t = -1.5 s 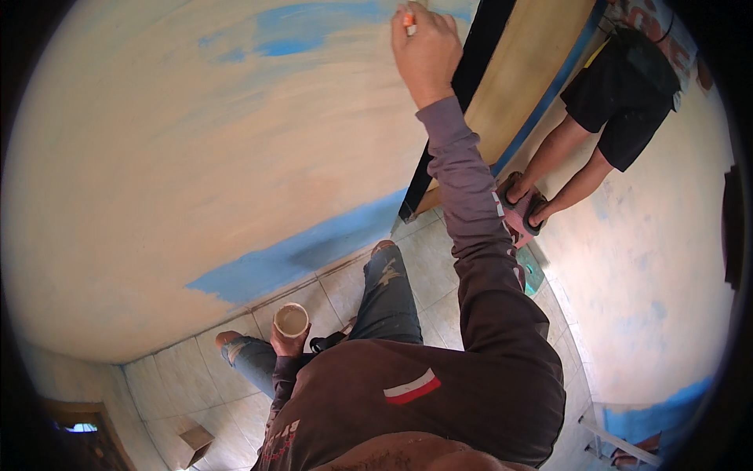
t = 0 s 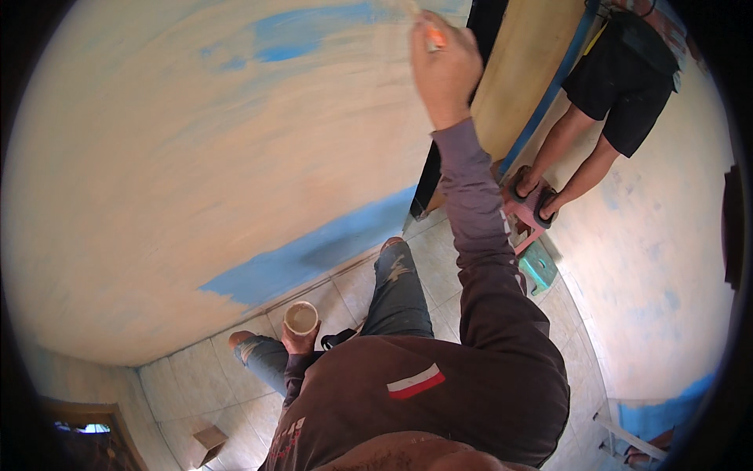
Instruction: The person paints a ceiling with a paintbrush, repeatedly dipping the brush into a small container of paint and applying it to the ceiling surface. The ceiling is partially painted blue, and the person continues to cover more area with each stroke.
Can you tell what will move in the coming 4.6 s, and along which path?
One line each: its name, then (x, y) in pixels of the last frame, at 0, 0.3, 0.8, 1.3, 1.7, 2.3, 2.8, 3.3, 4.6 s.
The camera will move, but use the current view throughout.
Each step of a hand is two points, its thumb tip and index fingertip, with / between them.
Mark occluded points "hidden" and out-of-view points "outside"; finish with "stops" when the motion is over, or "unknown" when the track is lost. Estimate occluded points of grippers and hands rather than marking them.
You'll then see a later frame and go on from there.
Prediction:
paintbrush with orange-tipped handle: (424, 22) (484, 30) (379, 27) (491, 17) (411, 20) (286, 67) (349, 165) (354, 39) (364, 227)
small white paint container: (301, 319) (304, 317) (302, 318) (303, 318) (302, 318) (300, 318) (310, 286) (313, 301) (308, 279)
left hand: (318, 323)/(293, 315) (322, 322)/(297, 311) (319, 322)/(294, 312) (320, 323)/(296, 312) (320, 321)/(295, 312) (319, 323)/(293, 312) (331, 293)/(298, 274) (332, 310)/(303, 288) (327, 290)/(294, 266)
right hand: (417, 23)/(420, 13) (478, 32)/(484, 27) (369, 31)/(377, 21) (485, 19)/(489, 15) (405, 18)/(411, 10) (288, 79)/(292, 62) (368, 144)/(357, 153) (334, 34)/(325, 41) (373, 206)/(367, 208)

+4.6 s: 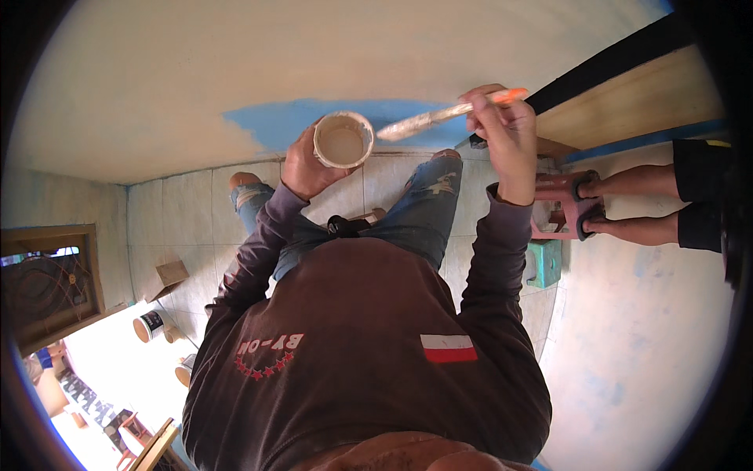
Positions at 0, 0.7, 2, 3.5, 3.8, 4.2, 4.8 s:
paintbrush with orange-tipped handle: (447, 113) (385, 136) (360, 148) (413, 149) (418, 144) (428, 142) (448, 137)
small white paint container: (342, 141) (359, 154) (365, 169) (364, 152) (367, 154) (373, 151) (384, 145)
left hand: (358, 163)/(334, 121) (368, 179)/(352, 129) (370, 191)/(359, 145) (375, 179)/(363, 128) (380, 182)/(370, 129) (384, 182)/(374, 127) (398, 178)/(388, 121)
right hand: (471, 97)/(462, 96) (383, 132)/(388, 130) (346, 146)/(363, 143) (439, 146)/(434, 141) (443, 136)/(438, 137) (464, 136)/(451, 143) (490, 138)/(465, 135)

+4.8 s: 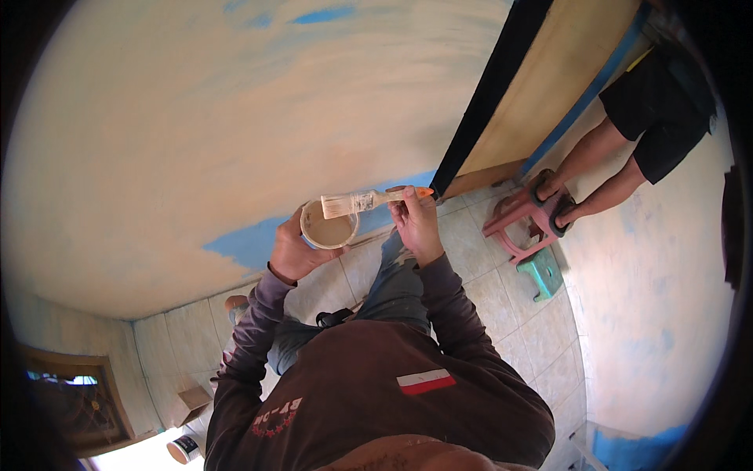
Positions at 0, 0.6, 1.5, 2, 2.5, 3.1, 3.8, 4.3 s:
paintbrush with orange-tipped handle: (376, 200) (379, 198) (384, 189) (397, 174) (549, 6) outside outside (553, 5)
small white paint container: (328, 225) (330, 223) (331, 217) (327, 215) (316, 224) (313, 228) stops
left hand: (347, 247)/(326, 205) (348, 247)/(328, 202) (348, 241)/(328, 198) (344, 238)/(323, 198) (333, 243)/(312, 212) (330, 246)/(309, 219) stops
right hand: (409, 186)/(391, 194) (405, 190)/(395, 193) (413, 179)/(402, 183) (428, 166)/(415, 170) (568, 14)/(557, 11) outside outside outside

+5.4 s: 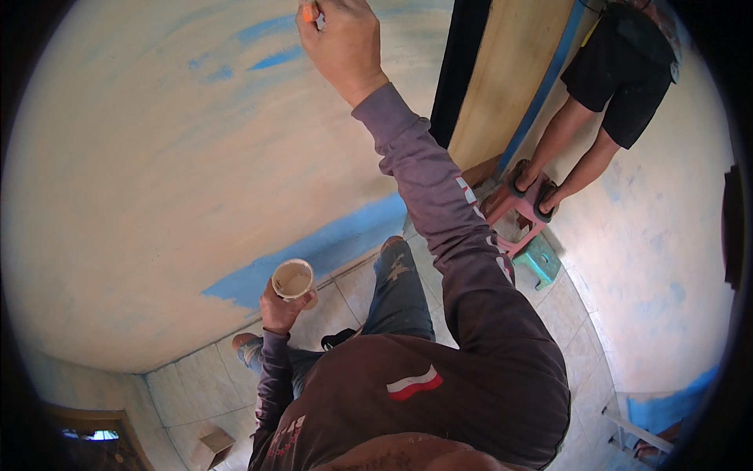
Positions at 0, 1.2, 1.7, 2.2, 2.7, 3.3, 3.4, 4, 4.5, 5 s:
paintbrush with orange-tipped handle: (309, 11) hidden (512, 2) (400, 1) (269, 21) outside outside outside outside outside
right hand: (307, 3)/outside outside outside outside (254, 12)/(263, 1) outside outside outside outside outside

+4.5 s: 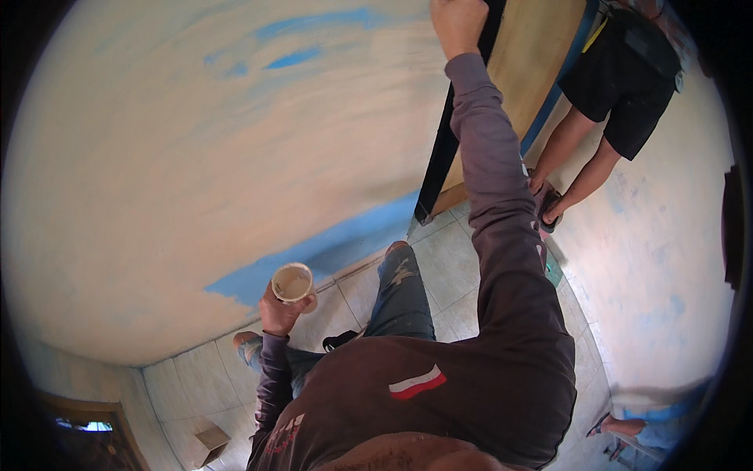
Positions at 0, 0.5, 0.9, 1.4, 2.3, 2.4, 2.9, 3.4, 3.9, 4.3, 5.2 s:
paintbrush with orange-tipped handle: outside outside outside outside (312, 271) (310, 274) (313, 274) (317, 269) (314, 269) (324, 256) (346, 239)
small white paint container: (292, 284) (293, 284) (293, 282) (293, 282) (307, 282) (307, 284) (310, 284) (312, 283) (313, 284) (311, 283) (299, 271)
left hand: (312, 295)/(288, 275) (313, 296)/(289, 275) (315, 295)/(290, 273) (313, 295)/(289, 274) (324, 298)/(299, 268) (326, 300)/(302, 269) (326, 301)/(303, 270) (328, 300)/(303, 267) (329, 302)/(303, 267) (327, 300)/(301, 267) (322, 291)/(291, 254)
right hand: outside outside outside outside (307, 269)/(315, 269) (305, 272)/(315, 270) (308, 273)/(318, 271) (310, 267)/(319, 264) (308, 270)/(320, 267) (323, 243)/(325, 247) (368, 221)/(362, 231)

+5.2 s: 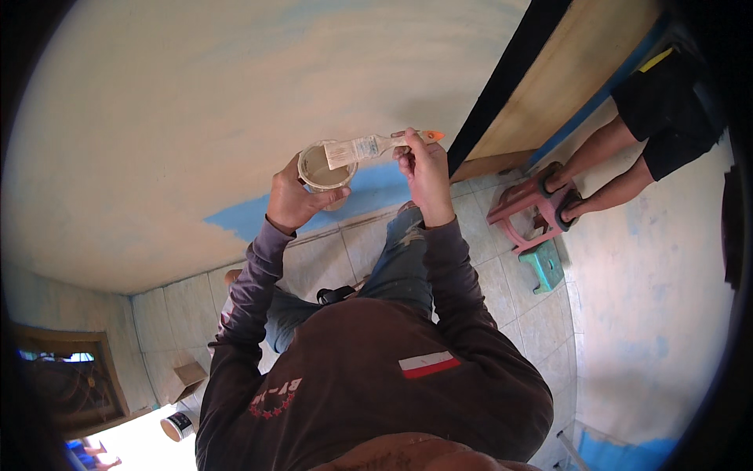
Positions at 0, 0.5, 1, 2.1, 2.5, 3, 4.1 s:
paintbrush with orange-tipped handle: (382, 144) (436, 72) (524, 8) (505, 6) outside outside (528, 14)
small white paint container: (327, 167) (324, 167) (322, 177) (318, 183) stops
left hand: (346, 191)/(323, 151) (342, 189)/(322, 154) (338, 196)/(320, 164) (335, 201)/(318, 172) stops
right hand: (408, 129)/(399, 140) (466, 77)/(456, 80) (532, 6)/(525, 9) outside outside outside (525, 9)/(533, 3)

